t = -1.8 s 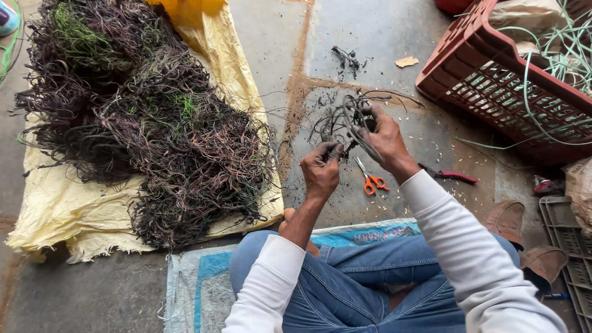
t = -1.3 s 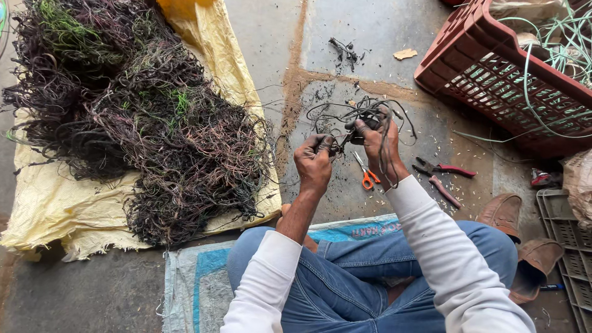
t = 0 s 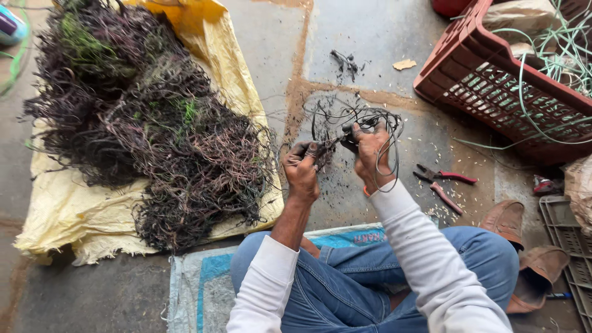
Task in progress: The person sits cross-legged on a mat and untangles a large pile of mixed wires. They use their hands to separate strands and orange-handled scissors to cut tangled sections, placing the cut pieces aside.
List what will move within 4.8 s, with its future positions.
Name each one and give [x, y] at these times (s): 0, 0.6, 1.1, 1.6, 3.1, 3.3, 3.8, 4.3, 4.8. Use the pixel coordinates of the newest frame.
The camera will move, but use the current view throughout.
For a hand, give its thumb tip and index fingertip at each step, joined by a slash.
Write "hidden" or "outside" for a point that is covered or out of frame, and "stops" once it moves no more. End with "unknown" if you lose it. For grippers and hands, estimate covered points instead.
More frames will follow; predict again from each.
small tangled black wire bundle: [347, 130] [343, 129] [337, 132] [341, 130] [340, 133] [337, 127] [335, 133] [336, 140] [325, 144]
left hand: [316, 144]/[316, 145] [328, 160]/[330, 154] [328, 159]/[331, 153] [326, 150]/[328, 150] [318, 149]/[325, 152] [316, 150]/[321, 153] [313, 149]/[312, 151] [323, 158]/[328, 161] [317, 152]/[320, 154]
right hand: [354, 123]/[363, 117] [347, 118]/[342, 119] [341, 129]/[342, 125] [344, 125]/[346, 121] [349, 123]/[350, 119] [350, 118]/[350, 114] [346, 119]/[343, 116] [342, 129]/[336, 130] [344, 160]/[346, 150]

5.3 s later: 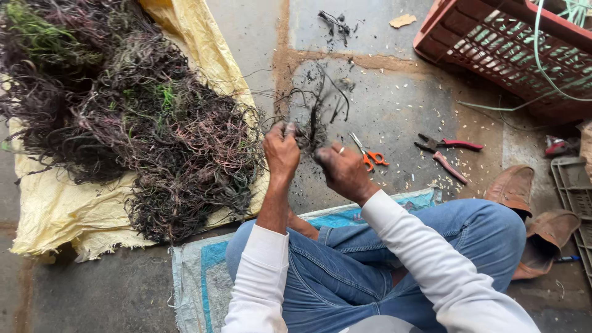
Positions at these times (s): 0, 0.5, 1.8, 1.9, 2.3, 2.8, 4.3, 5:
small tangled black wire bundle: [313, 122] [324, 127] [322, 117] [322, 116] [322, 115] [320, 115] [321, 111] [315, 115]
left hand: [292, 125]/[297, 132] [316, 134]/[320, 140] [311, 128]/[316, 132] [311, 128]/[317, 131] [310, 128]/[315, 128] [300, 125]/[304, 126] [315, 136]/[321, 130] [321, 144]/[324, 137]
right hand: [322, 157]/[320, 151] [327, 143]/[329, 132] [323, 135]/[326, 127] [323, 135]/[326, 127] [328, 133]/[328, 127] [347, 123]/[346, 121] [329, 137]/[332, 127] [330, 142]/[332, 136]

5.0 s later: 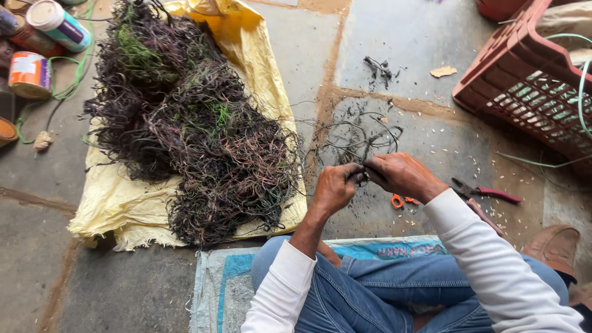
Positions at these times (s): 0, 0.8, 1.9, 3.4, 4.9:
small tangled black wire bundle: [356, 148] [367, 147] [357, 135] [373, 144] [372, 154]
left hand: [359, 175]/[363, 169] [352, 167]/[360, 165] [344, 160]/[345, 158] [362, 177]/[363, 176] [369, 184]/[370, 179]
right hand: [368, 175]/[370, 170] [368, 158]/[366, 163] [391, 145]/[387, 151] [374, 164]/[371, 161] [373, 171]/[370, 175]

